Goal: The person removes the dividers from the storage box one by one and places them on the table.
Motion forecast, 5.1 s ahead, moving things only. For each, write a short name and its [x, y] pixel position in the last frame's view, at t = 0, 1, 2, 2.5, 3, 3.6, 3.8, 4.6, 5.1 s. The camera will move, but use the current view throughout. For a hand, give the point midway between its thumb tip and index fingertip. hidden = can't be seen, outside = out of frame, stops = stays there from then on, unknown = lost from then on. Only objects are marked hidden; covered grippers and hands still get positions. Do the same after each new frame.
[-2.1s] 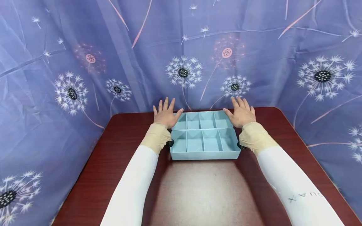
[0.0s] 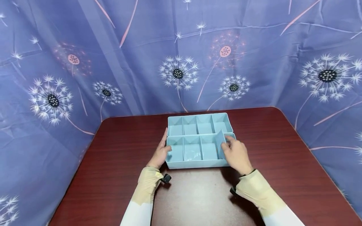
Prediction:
light blue plastic divider: [220, 144] [240, 128] stops
light blue plastic divider: [201, 148] [201, 148] [201, 148] [201, 148] [201, 147] [201, 147] [202, 146] [215, 136] [257, 121]
right hand: [226, 138] [246, 126] [240, 126] [213, 139] [202, 146] [203, 145] [203, 146] [219, 133] [262, 121]

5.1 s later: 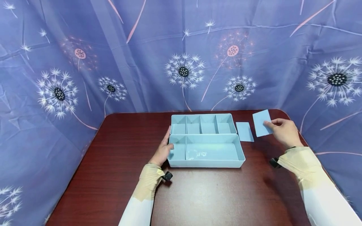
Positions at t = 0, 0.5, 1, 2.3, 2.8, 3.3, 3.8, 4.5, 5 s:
light blue plastic divider: [262, 123] [261, 130] [260, 132] stops
light blue plastic divider: [186, 148] [186, 148] [186, 148] [186, 146] [186, 145] [190, 141] [243, 121] [276, 130] [275, 133]
right hand: [267, 123] [267, 129] [268, 131] [187, 146] [187, 145] [193, 139] [252, 122] [287, 129] [288, 134]

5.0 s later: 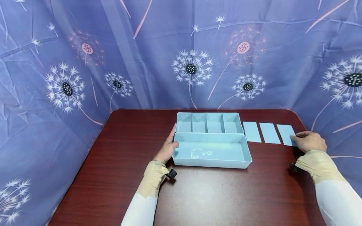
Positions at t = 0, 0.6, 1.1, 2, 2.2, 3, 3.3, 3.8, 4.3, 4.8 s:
light blue plastic divider: [222, 123] [222, 123] [222, 123] [223, 121] [225, 120] [250, 121] [264, 135] [260, 154] [259, 158] [259, 159]
right hand: [297, 135] [268, 127] [236, 122] [225, 121] [225, 119] [254, 119] [269, 133] [265, 155] [265, 158] [265, 154]

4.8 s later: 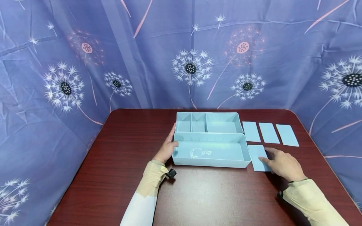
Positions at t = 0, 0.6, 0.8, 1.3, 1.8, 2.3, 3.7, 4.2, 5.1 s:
light blue plastic divider: [206, 122] [206, 122] [206, 122] [206, 122] [207, 121] [207, 120] [221, 114] [265, 134] [281, 159]
right hand: [265, 154] [259, 147] [250, 137] [215, 120] [208, 122] [208, 122] [225, 109] [271, 132] [289, 158]

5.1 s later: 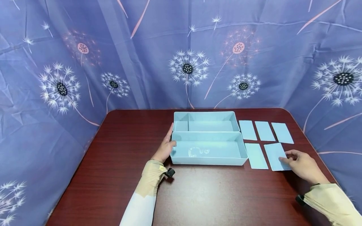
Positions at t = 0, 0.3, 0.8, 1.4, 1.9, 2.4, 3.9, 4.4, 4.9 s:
light blue plastic divider: [188, 122] [188, 122] [188, 122] [188, 122] [189, 121] [191, 119] [256, 122] [295, 142] [298, 157]
right hand: [285, 155] [284, 158] [261, 144] [205, 122] [190, 121] [191, 119] [263, 125] [302, 146] [309, 158]

